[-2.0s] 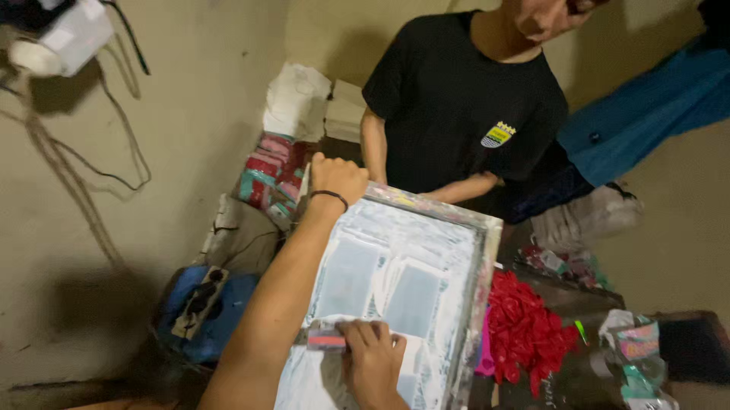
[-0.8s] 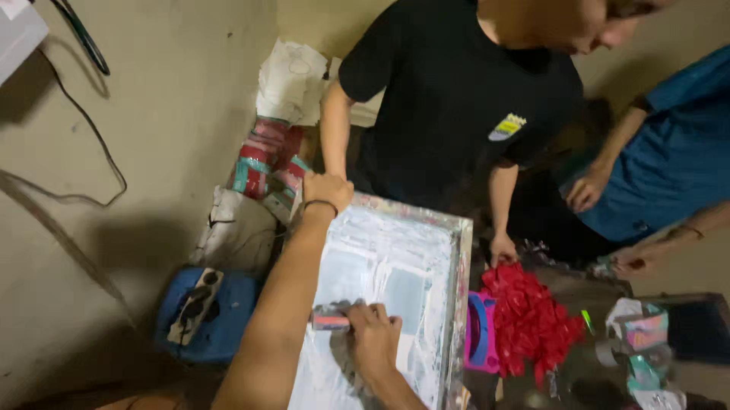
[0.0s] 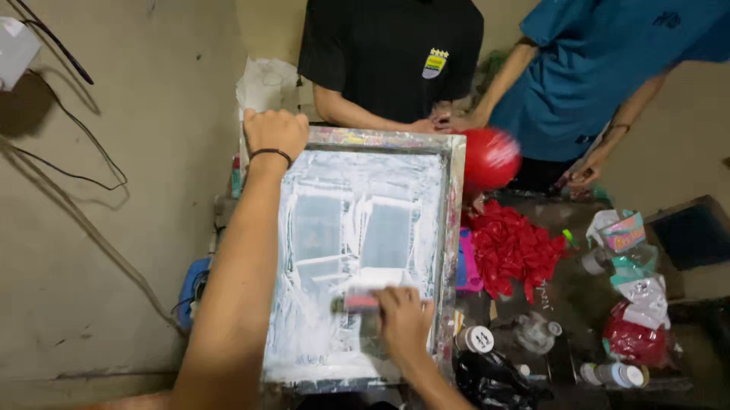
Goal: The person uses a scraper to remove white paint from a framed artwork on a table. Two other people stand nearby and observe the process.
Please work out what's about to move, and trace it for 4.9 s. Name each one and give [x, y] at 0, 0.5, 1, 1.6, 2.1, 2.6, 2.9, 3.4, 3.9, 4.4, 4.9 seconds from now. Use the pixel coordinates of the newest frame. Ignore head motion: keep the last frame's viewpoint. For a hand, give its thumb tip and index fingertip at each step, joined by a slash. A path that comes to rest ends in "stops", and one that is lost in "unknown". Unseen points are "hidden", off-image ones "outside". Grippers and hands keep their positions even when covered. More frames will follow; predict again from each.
small red-striped squeegee scraper: [363, 302] [378, 356] [400, 290] [351, 304] [378, 281] [376, 207] [362, 259] [311, 282] [310, 204] [311, 258] [374, 265]
left hand: [296, 115]/[288, 130] [297, 109]/[280, 116] [293, 110]/[283, 125] [296, 117]/[285, 131] [298, 120]/[291, 135] [306, 148]/[298, 162] [308, 159]/[303, 171] [301, 128]/[295, 139] [307, 129]/[301, 143] [313, 162]/[309, 168] [304, 128]/[293, 137]
right hand: [377, 311]/[373, 292] [387, 371]/[383, 347] [409, 309]/[405, 282] [362, 309]/[355, 291] [384, 292]/[385, 270] [381, 218]/[380, 206] [382, 262]/[371, 249] [330, 279]/[319, 267] [324, 217]/[321, 201] [318, 267]/[319, 241] [374, 274]/[373, 260]

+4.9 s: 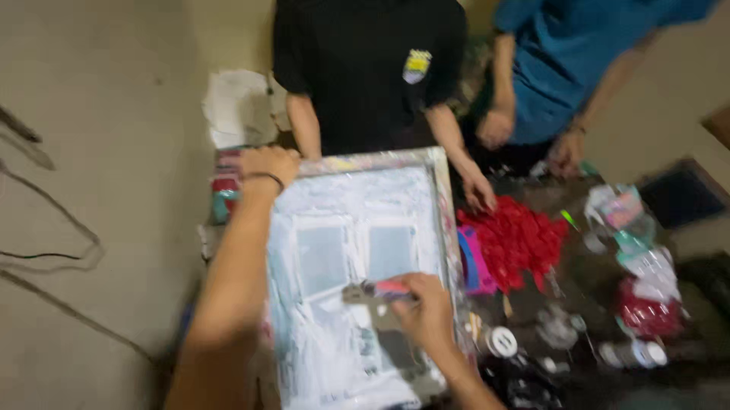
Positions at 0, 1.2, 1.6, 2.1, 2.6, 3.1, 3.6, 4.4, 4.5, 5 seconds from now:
paint-covered screen printing frame: [359, 287] [358, 286] [358, 286] [362, 287] [361, 278] [357, 285] [360, 278] [362, 271] stops
small red-striped squeegee scraper: [390, 290] [382, 377] [391, 313] [392, 313] [380, 225] [369, 255] [325, 316] [314, 228] [311, 231] [319, 289]
left hand: [292, 152]/[280, 161] [281, 144]/[272, 163] [280, 147]/[271, 164] [285, 147]/[277, 160] [289, 146]/[282, 162] [297, 175]/[287, 188] [293, 156]/[291, 168] [296, 162]/[295, 174] [301, 169]/[297, 180] [303, 170]/[296, 177]
right hand: [391, 300]/[388, 285] [394, 379]/[390, 364] [395, 322]/[395, 306] [404, 324]/[397, 300] [391, 237]/[388, 221] [387, 258]/[380, 250] [351, 311]/[335, 300] [328, 238]/[322, 226] [329, 236]/[319, 229] [341, 290]/[324, 278]

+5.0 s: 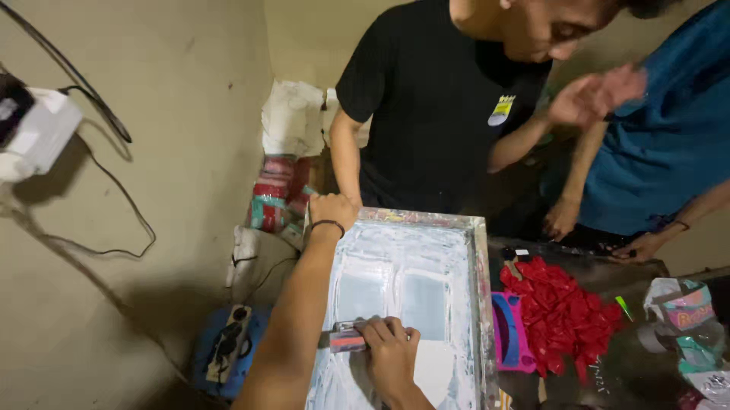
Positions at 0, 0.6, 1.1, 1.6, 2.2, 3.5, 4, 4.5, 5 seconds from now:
paint-covered screen printing frame: [397, 325] [393, 338] [389, 329] [386, 330] [390, 332] [394, 337] [392, 343] [395, 342] [397, 340]
small red-striped squeegee scraper: [350, 337] outside [380, 392] outside outside outside [414, 397] [361, 389] [430, 355]
left hand: [353, 203]/[343, 208] [347, 182]/[334, 195] [346, 179]/[330, 192] [342, 180]/[330, 191] [340, 175]/[327, 192] [347, 175]/[333, 186] [342, 181]/[332, 197] stops
right hand: [372, 343]/[358, 327] outside [394, 378]/[392, 374] outside outside outside outside/[418, 388] [381, 396]/[371, 372] [443, 370]/[435, 350]

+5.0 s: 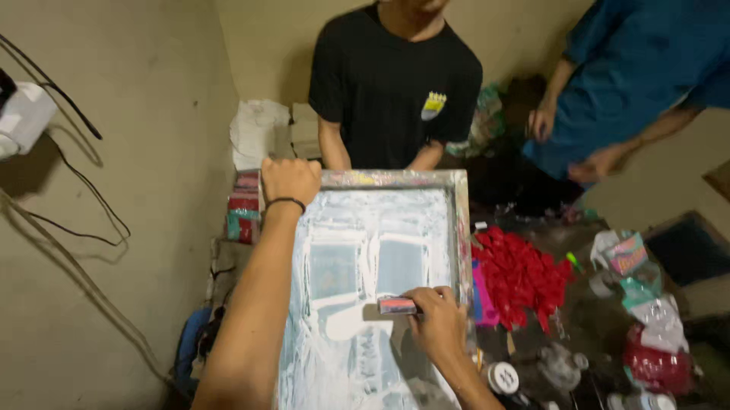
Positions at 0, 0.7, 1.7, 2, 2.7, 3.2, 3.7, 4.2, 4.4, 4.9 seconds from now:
small red-striped squeegee scraper: [399, 305] [380, 250] [325, 244] [332, 238] [335, 298] [420, 316] [411, 338] [412, 341] [408, 343] [415, 339]
left hand: [311, 163]/[303, 176] [316, 193]/[308, 207] [321, 165]/[313, 177] [322, 176]/[315, 188] [316, 188]/[316, 194] [307, 167]/[301, 181] [294, 161]/[288, 174] stops
right hand: [413, 316]/[403, 299] [394, 260]/[388, 247] [341, 254]/[337, 245] [347, 250]/[340, 235] [340, 306]/[339, 290] [422, 326]/[424, 307] [421, 341]/[421, 330] [413, 342]/[419, 331] stops

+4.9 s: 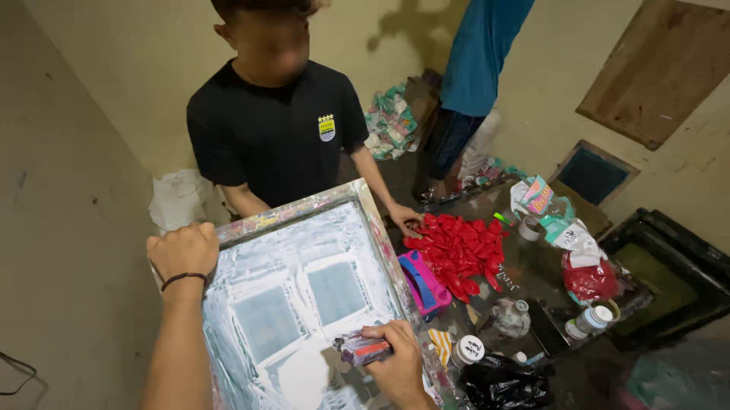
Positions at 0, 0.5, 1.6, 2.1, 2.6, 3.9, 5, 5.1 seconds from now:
small red-striped squeegee scraper: [365, 347] [368, 346] [375, 343] [366, 349] [363, 349] [367, 350] [357, 343] [350, 347]

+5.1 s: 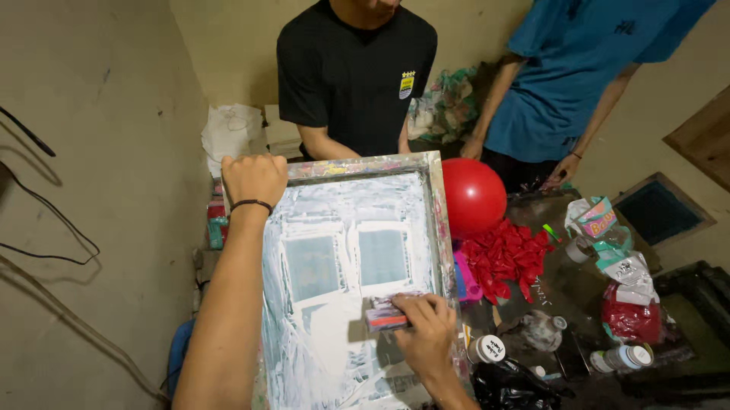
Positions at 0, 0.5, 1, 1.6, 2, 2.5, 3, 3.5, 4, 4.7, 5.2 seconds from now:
small red-striped squeegee scraper: [388, 315] [373, 231] [377, 234] [367, 231] [367, 295] [307, 323] [302, 241] [303, 272] [356, 307] [316, 353] [358, 357]
left hand: [272, 157]/[267, 172] [278, 163]/[272, 179] [276, 158]/[270, 176] [288, 181]/[282, 197] [291, 198]/[285, 211] [286, 168]/[283, 179] [287, 165]/[282, 179] [292, 202]/[292, 209] [294, 176]/[286, 182] [277, 151]/[264, 165] [275, 155]/[269, 163]
right hand: [398, 322]/[394, 300] [381, 242]/[379, 226] [385, 244]/[382, 228] [374, 239]/[371, 226] [381, 303]/[377, 288] [332, 322]/[317, 307] [314, 251]/[311, 237] [319, 272]/[309, 261] [363, 315]/[357, 297] [332, 363]/[329, 337] [364, 374]/[360, 346]

